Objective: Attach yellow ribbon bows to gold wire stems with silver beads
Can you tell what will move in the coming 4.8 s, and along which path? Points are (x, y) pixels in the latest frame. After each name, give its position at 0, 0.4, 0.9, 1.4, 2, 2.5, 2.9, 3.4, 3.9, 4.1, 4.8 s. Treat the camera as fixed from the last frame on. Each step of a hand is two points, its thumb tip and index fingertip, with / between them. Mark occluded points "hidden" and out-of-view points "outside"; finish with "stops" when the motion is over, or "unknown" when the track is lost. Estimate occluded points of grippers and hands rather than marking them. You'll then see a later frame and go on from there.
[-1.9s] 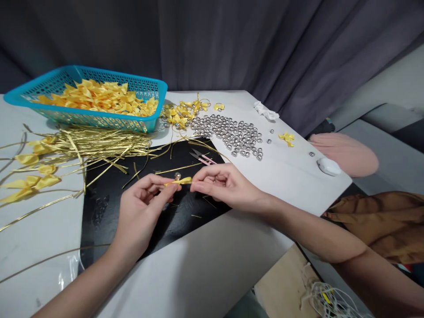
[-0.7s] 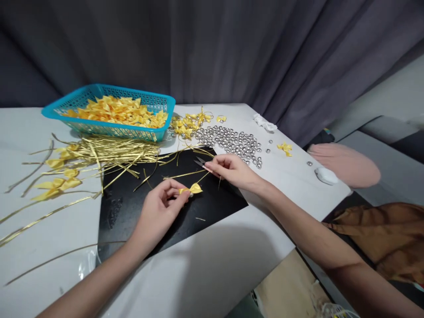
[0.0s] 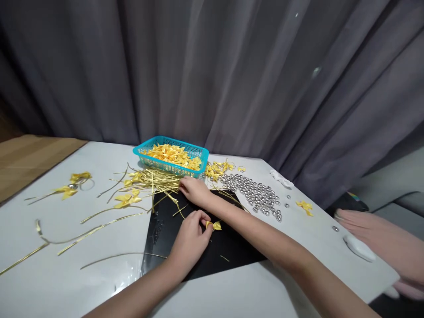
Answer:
thin gold wire stem: hidden (184, 184) (210, 211) (207, 216) (217, 210) (220, 226) (220, 227) (215, 233) (215, 235) (215, 235) (219, 232)
left hand: (210, 223)/(212, 225) (205, 210)/(203, 210) (212, 205)/(212, 209) (218, 217)/(228, 223) (211, 210)/(218, 213) (207, 215)/(208, 225) (209, 214)/(193, 229) (211, 232)/(191, 246) (214, 235)/(190, 242) (213, 234)/(190, 243) (216, 225)/(208, 240)
right hand: (180, 188)/(178, 190) (184, 184)/(183, 186) (213, 212)/(210, 213) (221, 209)/(221, 201) (221, 214)/(218, 210) (225, 209)/(222, 215) (223, 213)/(224, 221) (219, 228)/(221, 234) (217, 229)/(218, 236) (217, 228)/(216, 235) (216, 223)/(218, 228)

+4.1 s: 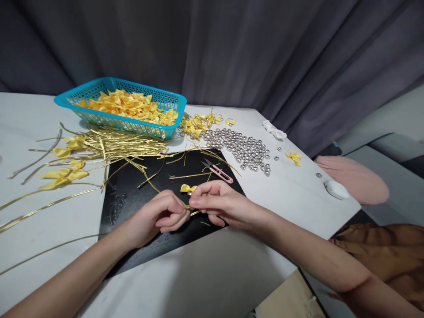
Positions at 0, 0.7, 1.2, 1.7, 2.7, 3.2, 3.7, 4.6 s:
yellow ribbon bow with silver bead: (188, 189) (190, 191) (189, 191) (192, 191) (193, 195) (192, 193) (192, 193) (192, 198)
thin gold wire stem: (188, 208) (195, 202) (194, 201) (195, 201) (194, 200) (193, 202) (190, 202) (190, 205)
left hand: (186, 206)/(154, 224) (191, 194)/(182, 213) (191, 191)/(182, 207) (193, 194)/(190, 210) (195, 190)/(193, 191) (198, 199)/(194, 188) (196, 193)/(194, 191) (197, 200)/(193, 197)
right hand: (188, 202)/(191, 206) (189, 194)/(195, 197) (191, 193)/(192, 193) (188, 197)/(198, 200) (200, 196)/(202, 200) (200, 190)/(199, 193) (200, 189)/(201, 193) (198, 194)/(198, 197)

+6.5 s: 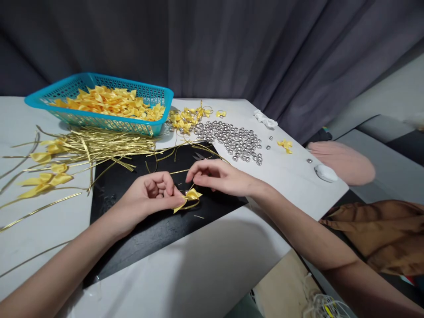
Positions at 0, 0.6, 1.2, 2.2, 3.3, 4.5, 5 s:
yellow ribbon bow with silver bead: (189, 198) (190, 196) (172, 171) (178, 182) (178, 180) (178, 182) (179, 185)
thin gold wire stem: (191, 207) (193, 202) (192, 193) (183, 201) (182, 201) (182, 200) (185, 204)
left hand: (188, 198)/(167, 197) (188, 199)/(169, 200) (172, 175)/(144, 185) (177, 184)/(145, 191) (178, 183)/(152, 187) (177, 186)/(155, 187) (177, 189)/(169, 183)
right hand: (191, 182)/(192, 190) (187, 183)/(194, 187) (220, 221)/(219, 227) (193, 198)/(187, 198) (194, 185)/(187, 191) (191, 185)/(187, 190) (191, 187)/(187, 193)

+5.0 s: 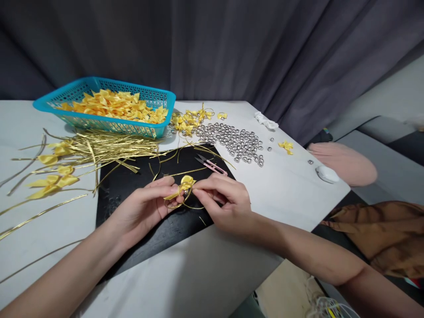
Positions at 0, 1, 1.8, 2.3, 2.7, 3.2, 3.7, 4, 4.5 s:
yellow ribbon bow with silver bead: (184, 186) (185, 184) (188, 193) (192, 195) (186, 192) (187, 192) (187, 186) stops
thin gold wire stem: (189, 205) (189, 204) (190, 206) (194, 206) (203, 183) (207, 181) (191, 197) (188, 192) (188, 196)
left hand: (181, 190)/(174, 185) (186, 190)/(157, 192) (190, 195)/(156, 197) (191, 196)/(159, 198) (186, 193)/(157, 195) (185, 193)/(157, 195) (187, 186)/(165, 192) (183, 184)/(163, 190) (187, 188)/(173, 184)
right hand: (195, 189)/(192, 194) (199, 187)/(194, 191) (191, 187)/(187, 184) (196, 176)/(194, 185) (228, 157)/(224, 164) (254, 149)/(249, 155) (211, 174)/(205, 178) (195, 189)/(189, 189) (196, 189)/(190, 192)

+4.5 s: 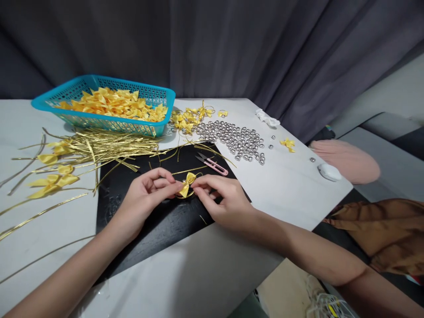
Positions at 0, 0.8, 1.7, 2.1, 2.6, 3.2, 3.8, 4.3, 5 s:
thin gold wire stem: (188, 195) (189, 196) (194, 192) (191, 194) (192, 192) (192, 191) (193, 194) (196, 184) (196, 184)
left hand: (187, 186)/(174, 183) (181, 185)/(181, 183) (187, 185)/(184, 186) (186, 185)/(182, 182) (188, 185)/(182, 184) (186, 185)/(179, 184) (188, 186)/(177, 188) (191, 192)/(184, 188) (189, 194)/(172, 193)
right hand: (197, 188)/(190, 191) (198, 190)/(190, 193) (196, 190)/(189, 193) (197, 189)/(192, 193) (199, 189)/(194, 193) (200, 188)/(196, 192) (201, 191)/(196, 195) (198, 197)/(194, 202) (199, 200)/(195, 205)

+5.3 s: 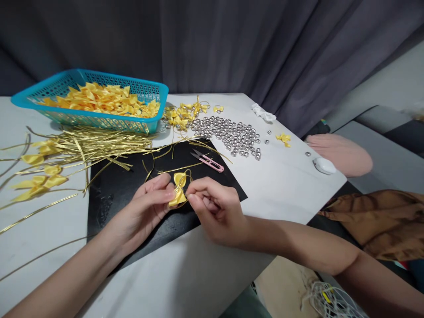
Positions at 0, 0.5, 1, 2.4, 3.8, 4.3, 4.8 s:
thin gold wire stem: (189, 181) (189, 181) (190, 182) hidden (202, 187) (208, 186) (210, 185)
left hand: (181, 193)/(171, 187) (181, 194)/(162, 194) (182, 195)/(158, 195) (183, 192)/(154, 196) (185, 191)/(157, 195) stops
right hand: (192, 197)/(189, 202) (191, 198)/(189, 204) (191, 199)/(189, 206) (183, 189)/(180, 192) (238, 153)/(230, 162) (249, 148)/(242, 160) (255, 142)/(253, 153)

